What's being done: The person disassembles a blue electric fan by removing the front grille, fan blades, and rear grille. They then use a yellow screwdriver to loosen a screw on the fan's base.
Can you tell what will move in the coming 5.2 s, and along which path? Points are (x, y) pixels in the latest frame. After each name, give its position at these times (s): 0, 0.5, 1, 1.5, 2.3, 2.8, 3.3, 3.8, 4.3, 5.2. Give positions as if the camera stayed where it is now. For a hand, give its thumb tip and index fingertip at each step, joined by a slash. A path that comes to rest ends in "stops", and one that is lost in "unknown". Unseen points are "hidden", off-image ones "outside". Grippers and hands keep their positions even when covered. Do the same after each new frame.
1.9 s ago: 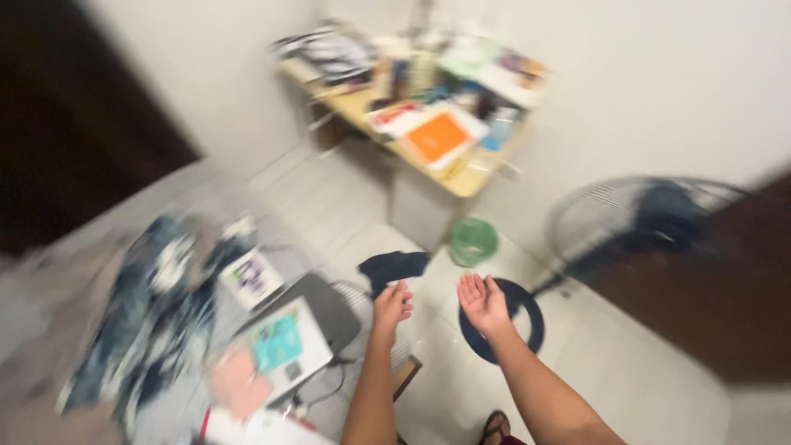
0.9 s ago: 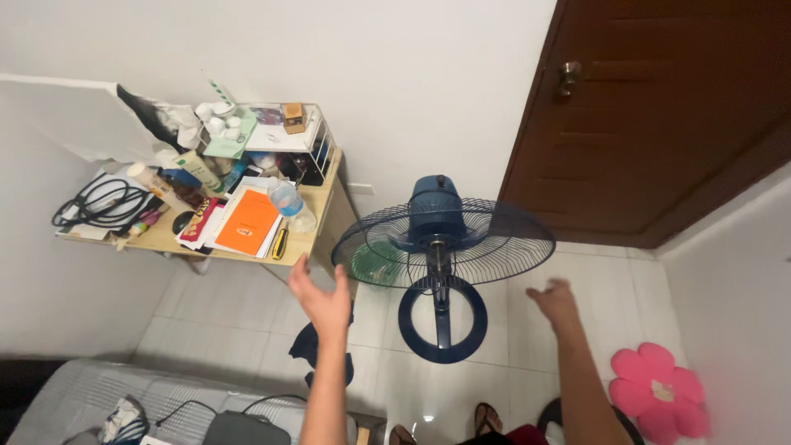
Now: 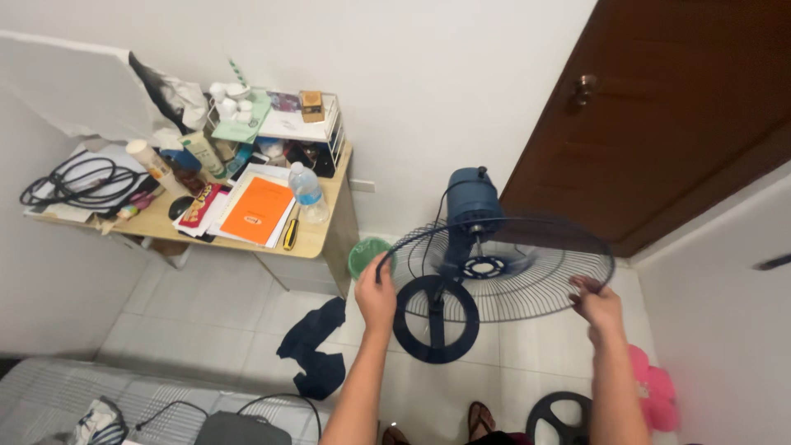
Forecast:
dark blue wire rear fan grille: (488, 267) (396, 371) outside outside outside outside hidden hidden hidden hidden
left hand: (386, 262)/(383, 254) (293, 407)/(298, 405) outside outside outside outside outside (420, 259)/(411, 254) (478, 221)/(443, 196) (490, 208)/(473, 193)
right hand: (582, 289)/(574, 278) (493, 350)/(481, 346) (297, 408)/(292, 411) outside outside outside outside/(298, 444) (442, 229)/(439, 229) (463, 191)/(478, 197) (476, 203)/(490, 199)

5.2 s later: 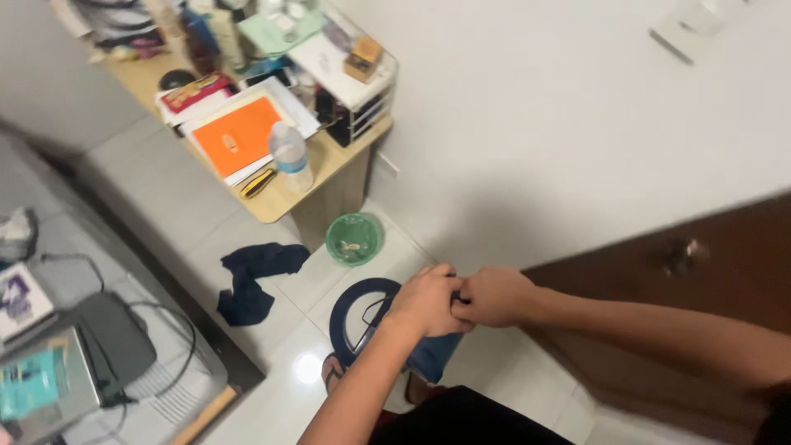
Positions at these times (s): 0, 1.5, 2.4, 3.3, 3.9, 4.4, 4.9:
left hand: (470, 328)/(467, 292) (482, 325)/(479, 287) (437, 283)/(425, 274) (454, 285)/(471, 304) (461, 299)/(469, 317) (354, 271)/(360, 256) (257, 206)/(252, 190)
right hand: (460, 309)/(482, 311) (482, 284)/(479, 286) (504, 275)/(481, 283) (491, 296)/(477, 294) (473, 303)/(460, 300) (505, 321)/(497, 316) (545, 378)/(543, 371)

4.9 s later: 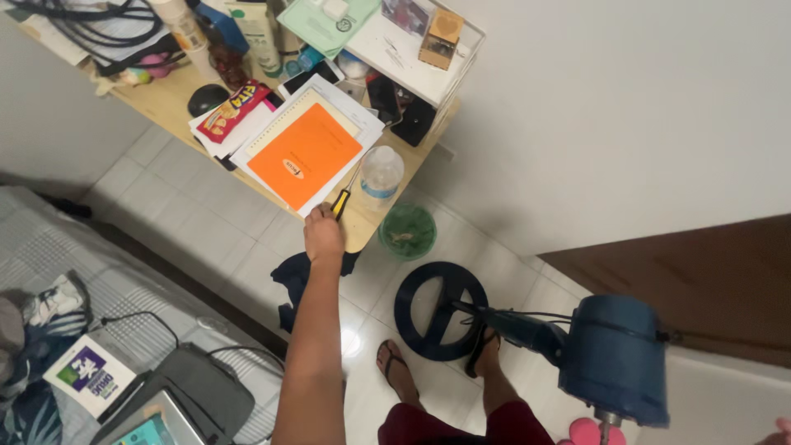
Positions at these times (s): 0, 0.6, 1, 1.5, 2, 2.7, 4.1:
yellow and black screwdriver: (342, 199) (293, 283) (743, 346) outside outside outside outside
left hand: (336, 218)/(326, 200) (299, 307)/(290, 293) (673, 365)/(643, 308) (679, 258)/(668, 261) (697, 346)/(666, 301) (690, 350)/(673, 328) (700, 348)/(682, 332)
right hand: (738, 393)/(728, 382) outside (760, 338)/(764, 320) outside outside outside outside

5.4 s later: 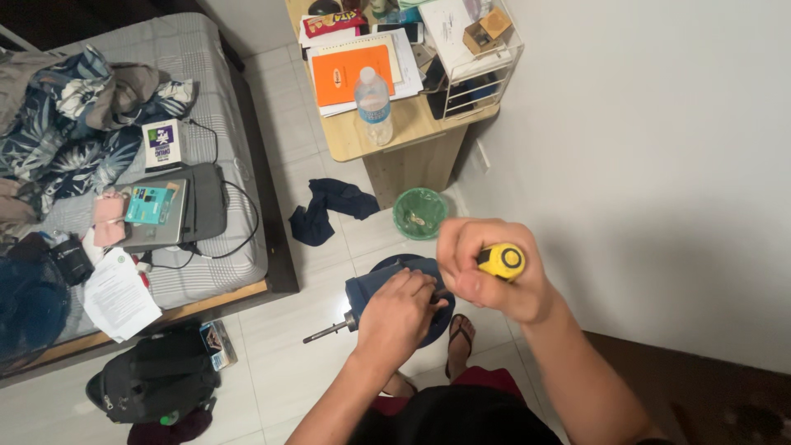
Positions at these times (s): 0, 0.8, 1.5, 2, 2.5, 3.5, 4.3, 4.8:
yellow and black screwdriver: (492, 265) (467, 257) (463, 258) (467, 258) (475, 271) (467, 258) (458, 256) (458, 267)
right hand: (466, 287)/(474, 283) (481, 294)/(448, 237) (481, 297)/(477, 247) (495, 232)/(464, 250) (520, 245)/(470, 256) (494, 265)/(463, 220) (504, 234)/(453, 207) (498, 263)/(458, 221)

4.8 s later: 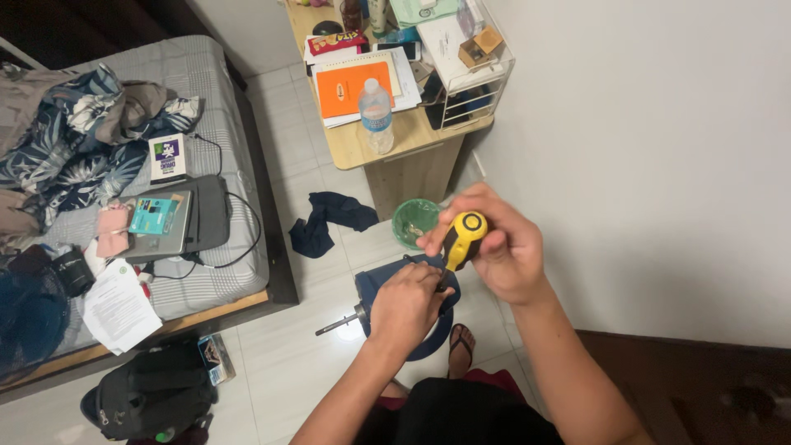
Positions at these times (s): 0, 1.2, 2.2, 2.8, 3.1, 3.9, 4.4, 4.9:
yellow and black screwdriver: (460, 246) (466, 236) (476, 234) (474, 226) (456, 233) (483, 237) (467, 236) (471, 239)
right hand: (496, 240)/(459, 206) (516, 216)/(458, 195) (500, 233)/(476, 192) (502, 231)/(478, 187) (497, 217)/(466, 185) (478, 254)/(492, 200) (489, 241)/(490, 193) (468, 250)/(486, 195)

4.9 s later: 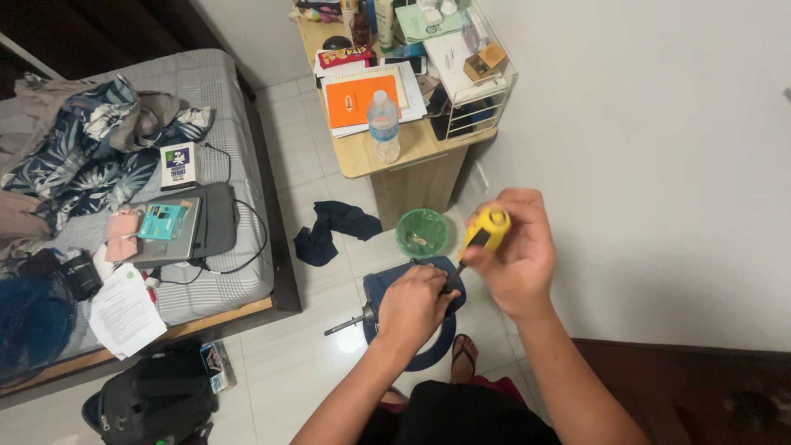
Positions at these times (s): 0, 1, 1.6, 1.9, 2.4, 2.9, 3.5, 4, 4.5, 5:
yellow and black screwdriver: (480, 240) (475, 235) (475, 250) (476, 242) (510, 241) (492, 251) (489, 245) (500, 252) stops
left hand: (456, 296)/(444, 285) (456, 297)/(444, 287) (458, 300)/(446, 283) (447, 257)/(427, 194) (484, 293)/(485, 209) (509, 276)/(486, 204) (518, 264)/(500, 224) (516, 273)/(502, 223) (522, 271)/(507, 227) (512, 267)/(495, 223)
right hand: (476, 250)/(493, 198) (497, 234)/(516, 178) (489, 258)/(467, 210) (509, 238)/(488, 202) (577, 208)/(501, 146) (552, 174)/(513, 159) (533, 226)/(526, 200) (509, 248)/(508, 197) (510, 258)/(515, 197) (502, 261)/(520, 195)

